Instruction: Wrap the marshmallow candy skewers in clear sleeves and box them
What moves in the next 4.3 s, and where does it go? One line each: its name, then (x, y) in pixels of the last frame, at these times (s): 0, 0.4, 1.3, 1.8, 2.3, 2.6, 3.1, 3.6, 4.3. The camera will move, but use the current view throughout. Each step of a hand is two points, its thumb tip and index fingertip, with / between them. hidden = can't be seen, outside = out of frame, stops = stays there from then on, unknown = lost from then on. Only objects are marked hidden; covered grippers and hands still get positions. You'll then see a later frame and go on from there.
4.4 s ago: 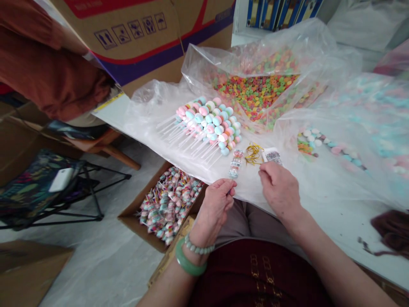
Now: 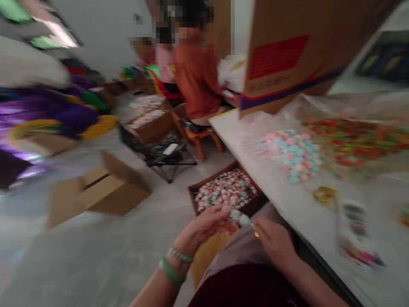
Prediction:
sleeved marshmallow skewer: (239, 218) (224, 194) hidden hidden hidden hidden hidden hidden hidden
clear printed sleeve: (355, 230) (355, 230) (374, 228) (302, 218) (270, 192) (267, 198) (276, 192) (271, 177) (268, 176)
pastel marshmallow skewer: (304, 173) (304, 173) (304, 173) (304, 173) (304, 173) (303, 166) (313, 191) (306, 207) (302, 207)
left hand: (236, 212)/(239, 212) (219, 196)/(222, 193) (308, 210)/(303, 208) (307, 202)/(316, 209) (277, 184)/(276, 184) (275, 184)/(274, 186) (281, 186)/(285, 187) (278, 175)/(282, 176) (276, 175)/(281, 177)
right hand: (246, 224)/(247, 224) (286, 216)/(282, 219) outside/(401, 242) (321, 213)/(316, 205) (291, 173)/(290, 174) (292, 165)/(293, 166) (323, 220)/(321, 220) (343, 250)/(336, 253) (335, 243)/(330, 239)

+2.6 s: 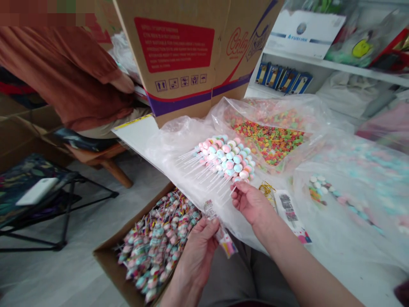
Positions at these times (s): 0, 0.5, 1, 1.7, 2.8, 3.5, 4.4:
clear printed sleeve: (219, 228) (226, 216) (218, 199) (215, 198) (215, 199) (224, 208) (225, 210)
pastel marshmallow skewer: (243, 174) (257, 198) (256, 221) (252, 221) (252, 220) (247, 230) (242, 223)
left hand: (222, 220)/(221, 220) (229, 216)/(233, 216) (223, 202)/(227, 203) (220, 201)/(226, 204) (221, 203)/(226, 204) (235, 214)/(233, 209) (241, 215)/(240, 214)
right hand: (234, 182)/(235, 183) (275, 242)/(273, 240) (299, 273)/(295, 279) (290, 264)/(286, 263) (293, 263)/(288, 260) (283, 265)/(278, 270) (278, 259)/(276, 265)

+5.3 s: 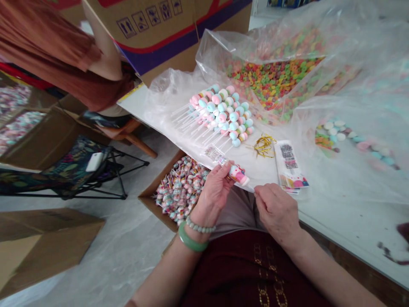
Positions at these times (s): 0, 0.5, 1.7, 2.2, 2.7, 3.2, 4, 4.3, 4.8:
clear printed sleeve: (225, 163) (238, 172) hidden hidden (258, 177) (299, 167) (242, 145) (265, 156) (268, 160)
pastel marshmallow skewer: (233, 171) (239, 173) hidden hidden (258, 177) (299, 167) (242, 145) (265, 156) (268, 160)
gold twist tie: hidden hidden hidden hidden hidden hidden (273, 156) (250, 166) (258, 174)
left hand: (232, 162)/(233, 163) (244, 169)/(246, 173) unknown

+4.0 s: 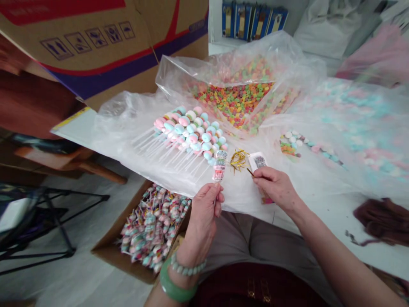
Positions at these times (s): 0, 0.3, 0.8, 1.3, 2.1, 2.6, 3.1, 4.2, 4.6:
clear printed sleeve: (219, 167) (243, 175) (247, 178) (251, 184) (233, 181) (208, 243) (176, 244) hidden hidden
pastel marshmallow skewer: (219, 167) (243, 175) (247, 178) (251, 184) (233, 181) (208, 243) (176, 244) hidden hidden
gold twist tie: (251, 172) (231, 188) (240, 194) (237, 193) (227, 206) (220, 215) (195, 245) hidden hidden
clear printed sleeve: hidden hidden hidden hidden hidden hidden (260, 180) (251, 180) (224, 195)
clear printed sleeve: hidden hidden hidden hidden hidden hidden hidden (260, 175) (237, 203)
left hand: (222, 185)/(222, 192) (236, 193)/(234, 205) (246, 194)/(242, 206) (248, 196)/(242, 211) (215, 213)/(224, 215) (201, 222)/(231, 239) unknown
right hand: (255, 179)/(253, 182) (242, 195)/(236, 196) (250, 199)/(243, 200) (246, 200)/(247, 196) (233, 204)/(231, 215) (221, 217)/(223, 213) (200, 243)/(207, 253) (265, 186)/(261, 184) (236, 189)/(235, 193)

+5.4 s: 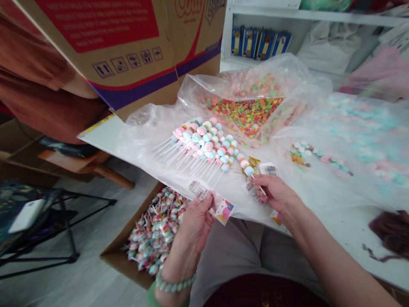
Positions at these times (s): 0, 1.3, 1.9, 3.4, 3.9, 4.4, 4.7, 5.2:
clear printed sleeve: (210, 200) (223, 200) (228, 199) (211, 191) (199, 188) (197, 187) (197, 189) (204, 189)
pastel marshmallow skewer: (243, 162) (230, 182) (230, 179) (244, 175) (240, 191) (239, 194) (239, 198) (232, 201)
clear printed sleeve: (261, 195) (261, 197) (254, 203) hidden (259, 196) (256, 196) (257, 198) (260, 201)
left hand: (214, 195)/(214, 191) (242, 196)/(236, 193) (227, 189)/(233, 192) (214, 187)/(218, 190) (199, 185)/(204, 187) (199, 185)/(204, 188) (201, 188)/(206, 190) (209, 191)/(215, 192)
right hand: (253, 182)/(252, 181) (252, 209)/(252, 213) (249, 204)/(248, 209) (262, 201)/(261, 202) (267, 211)/(261, 212) (270, 212)/(261, 210) (269, 212)/(263, 211) (258, 216)/(255, 220)

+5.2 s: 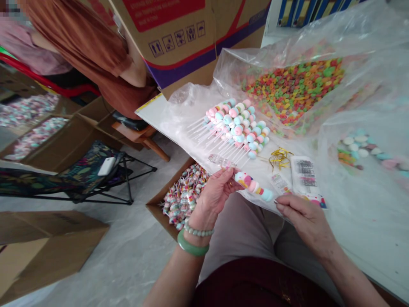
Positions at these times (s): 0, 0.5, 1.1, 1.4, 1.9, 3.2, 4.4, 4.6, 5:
clear printed sleeve: (228, 168) (233, 170) (246, 174) (235, 171) (232, 170) (232, 175) (247, 178) (242, 181) (253, 185)
pastel marshmallow skewer: (253, 185) (248, 186) (251, 179) (242, 177) (238, 177) (237, 179) (246, 177) (242, 181) (253, 185)
left hand: (233, 170)/(238, 172) (237, 170)/(243, 171) (256, 181)/(261, 184) (242, 171)/(251, 175) (239, 170)/(246, 172) (232, 167)/(235, 169) (265, 184)/(265, 186) (261, 182)/(268, 184) (281, 202)/(280, 188)
right hand: (280, 206)/(275, 208) (266, 209)/(265, 215) (267, 199)/(263, 204) (270, 203)/(264, 203) (260, 209)/(256, 211) (261, 206)/(259, 210) (271, 201)/(267, 203) (268, 204)/(264, 190) (274, 201)/(271, 202)

